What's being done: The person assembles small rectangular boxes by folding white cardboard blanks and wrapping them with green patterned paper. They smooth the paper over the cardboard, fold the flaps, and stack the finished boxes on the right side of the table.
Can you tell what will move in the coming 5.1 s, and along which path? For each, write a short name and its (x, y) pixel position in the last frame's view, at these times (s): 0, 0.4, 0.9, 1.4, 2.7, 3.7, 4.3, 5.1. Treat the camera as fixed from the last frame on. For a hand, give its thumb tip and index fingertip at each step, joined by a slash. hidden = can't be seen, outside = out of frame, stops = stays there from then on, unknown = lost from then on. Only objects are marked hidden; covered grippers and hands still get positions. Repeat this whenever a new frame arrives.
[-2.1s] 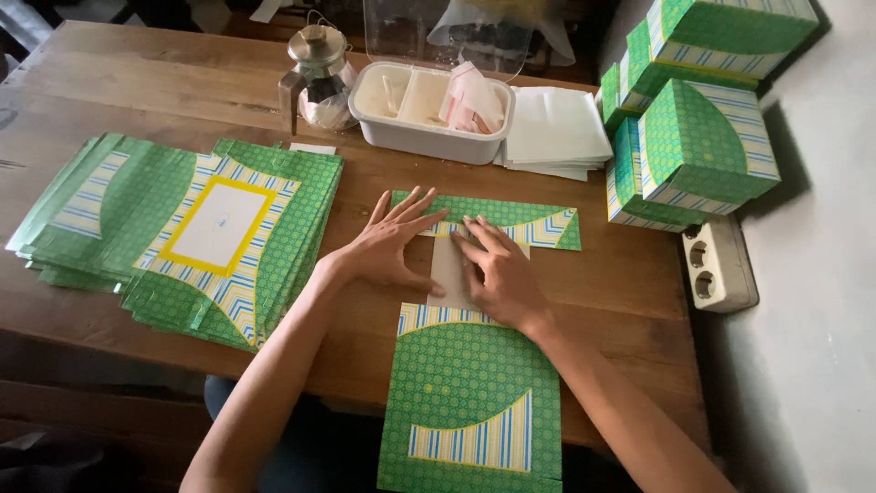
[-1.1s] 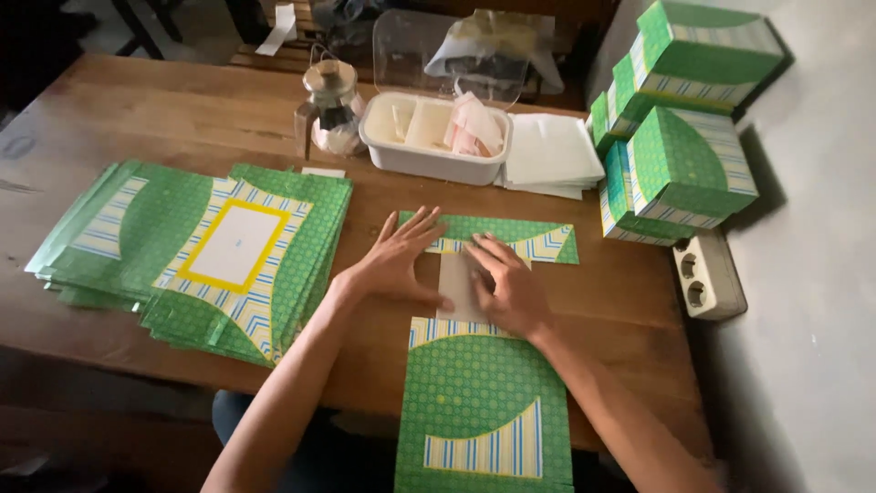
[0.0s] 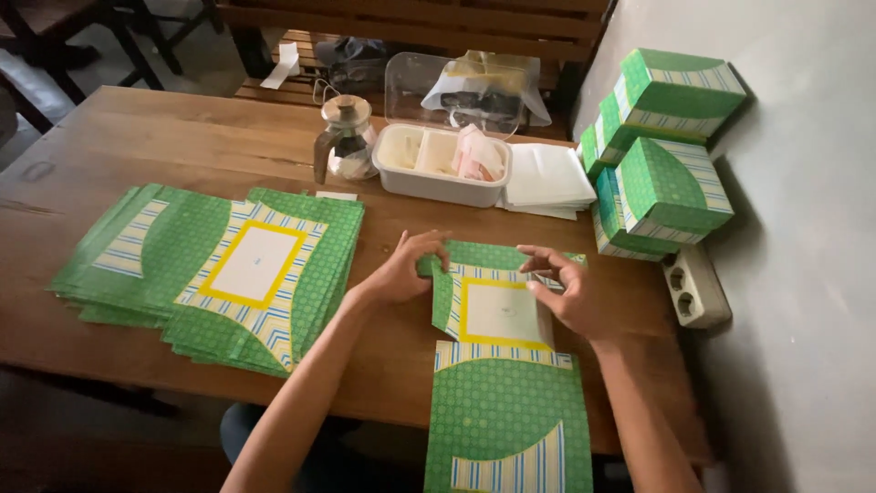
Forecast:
green patterned cardboard box blank: (504, 353) (508, 356) (506, 360) (508, 358) (439, 266) (474, 322) (480, 330) (480, 333)
left hand: (435, 285)/(445, 270) (421, 271)/(438, 277) (444, 300)/(440, 269) (465, 284)/(440, 244) (558, 364)/(582, 351) (544, 345)/(556, 306) (557, 393)/(570, 322) (559, 390)/(561, 322)
right hand: (530, 288)/(521, 253) (583, 298)/(561, 268) (573, 310)/(563, 269) (570, 311)/(549, 275) (616, 241)/(564, 275) (572, 317)/(591, 321) (604, 363)/(607, 329) (609, 376)/(608, 338)

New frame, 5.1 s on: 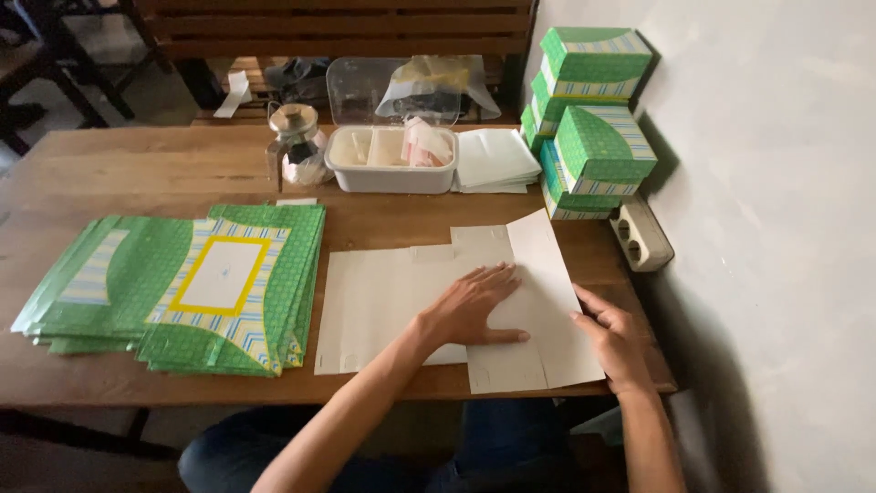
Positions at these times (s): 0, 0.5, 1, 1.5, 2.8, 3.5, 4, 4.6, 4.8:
left hand: (527, 341)/(523, 283) (525, 341)/(523, 286) (521, 336)/(526, 286) (515, 305)/(517, 278) (511, 312)/(510, 272) stops
right hand: (570, 321)/(566, 288) (538, 335)/(528, 309) (522, 337)/(525, 288) (503, 345)/(501, 315) (512, 299)/(513, 269) (522, 370)/(526, 324) (523, 357)/(524, 313) (516, 287)/(514, 259) (517, 302)/(517, 271)

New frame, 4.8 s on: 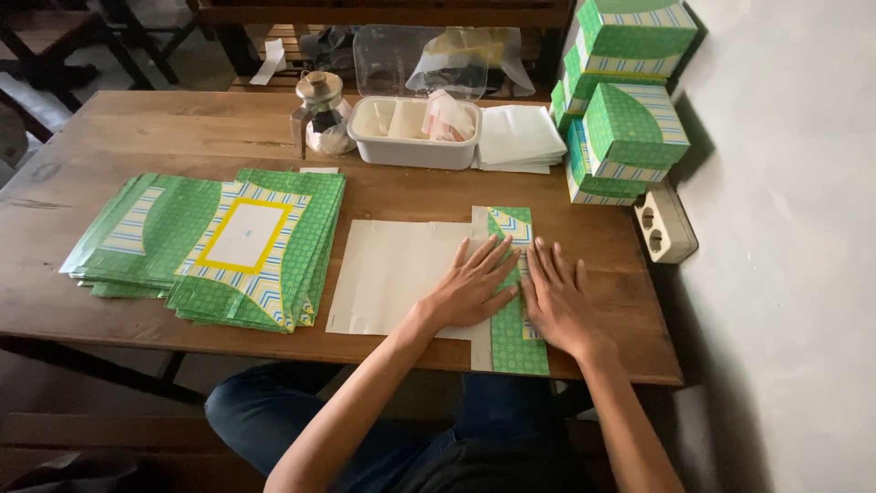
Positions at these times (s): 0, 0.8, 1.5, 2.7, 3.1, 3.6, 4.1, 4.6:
green patterned cardboard box blank: (443, 278) (440, 278) (443, 275) (458, 279) (474, 260) (581, 247) (465, 243) (474, 253)
left hand: (518, 291)/(520, 255) (515, 290)/(519, 249) (517, 279)/(506, 223) (474, 235)/(446, 201) (383, 209)/(400, 199) (382, 250)/(460, 235) (368, 229)/(420, 207) (319, 214)/(321, 192)
right hand: (522, 280)/(526, 250) (522, 343)/(530, 300) (517, 266)/(504, 238) (561, 252)/(553, 260) (568, 269)/(583, 262) (608, 227)/(632, 230) (555, 246)/(574, 241) (558, 258)/(573, 247)

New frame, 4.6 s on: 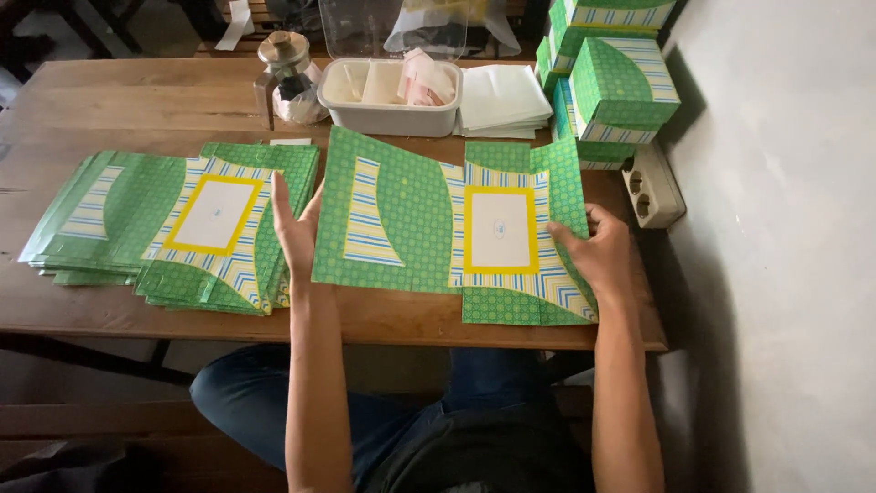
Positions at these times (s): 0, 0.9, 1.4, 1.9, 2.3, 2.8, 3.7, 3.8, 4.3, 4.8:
green patterned cardboard box blank: (454, 226) (456, 244) (449, 244) (442, 245) (431, 246) stops
left hand: (288, 190)/(289, 166) (476, 269)/(475, 225) (528, 266)/(529, 234) (527, 263)/(530, 229) (511, 256)/(511, 236) (474, 217)/(483, 183) (510, 258)/(495, 212) (510, 258)/(494, 212) (508, 258)/(495, 213) (500, 250)/(496, 214)
right hand: (542, 228)/(558, 217) (544, 240)/(556, 224) (548, 237)/(558, 222) (580, 256)/(558, 230) (511, 293)/(505, 249) (495, 304)/(489, 269) (511, 288)/(510, 255) (510, 286)/(510, 252) (512, 240)/(509, 211) (505, 233)/(516, 203)

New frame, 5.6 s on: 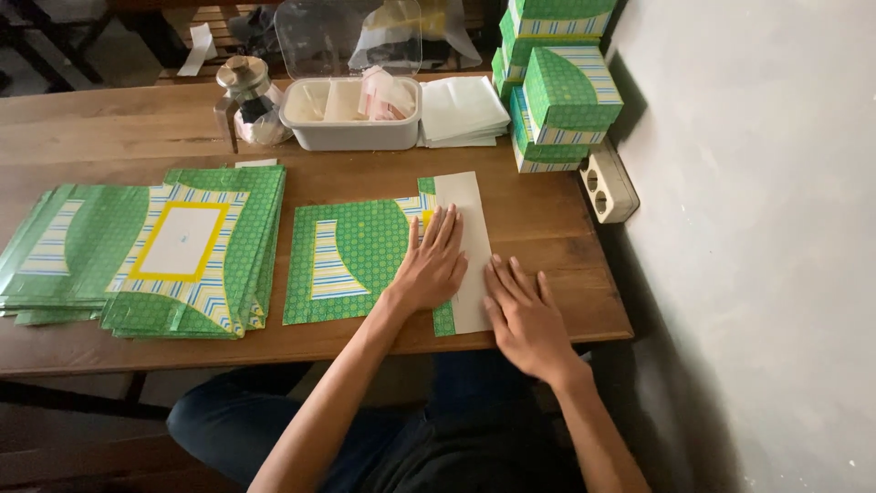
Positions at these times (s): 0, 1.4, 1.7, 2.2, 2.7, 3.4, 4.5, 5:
green patterned cardboard box blank: (397, 257) (395, 257) (396, 258) (397, 256) (400, 256) (399, 255) (432, 250) (565, 196)
left hand: (464, 260)/(461, 219) (464, 260)/(461, 221) (464, 258)/(461, 219) (466, 259)/(463, 221) (465, 260)/(462, 219) (456, 229)/(455, 201) (390, 199)/(437, 190) (378, 200)/(447, 208)
right hand: (484, 301)/(484, 269) (485, 321)/(485, 283) (486, 328)/(487, 288) (477, 255)/(479, 229) (475, 231)/(478, 205) (490, 290)/(464, 271) (515, 260)/(523, 257) (613, 179)/(624, 172)

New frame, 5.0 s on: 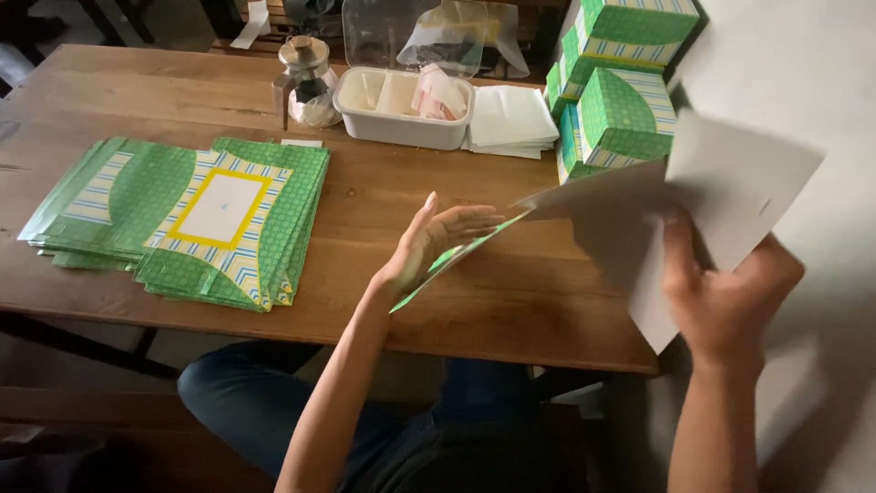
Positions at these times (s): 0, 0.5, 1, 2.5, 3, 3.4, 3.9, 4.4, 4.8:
green patterned cardboard box blank: (623, 219) (577, 237) (550, 225) (480, 221) (478, 215) (480, 227) stops
left hand: (431, 196)/(495, 213) (397, 194)/(465, 203) (342, 194)/(438, 166) (437, 191)/(413, 208) (522, 269)/(520, 225) (543, 335)/(537, 281) (535, 349)/(530, 309) stops
right hand: (678, 210)/(690, 205) (693, 214)/(702, 209) (635, 247)/(643, 250) (551, 317)/(551, 313) (559, 311)/(561, 312) (564, 308)/(557, 308) (567, 311)/(572, 301) (559, 319)/(563, 329) (531, 335)/(532, 301)

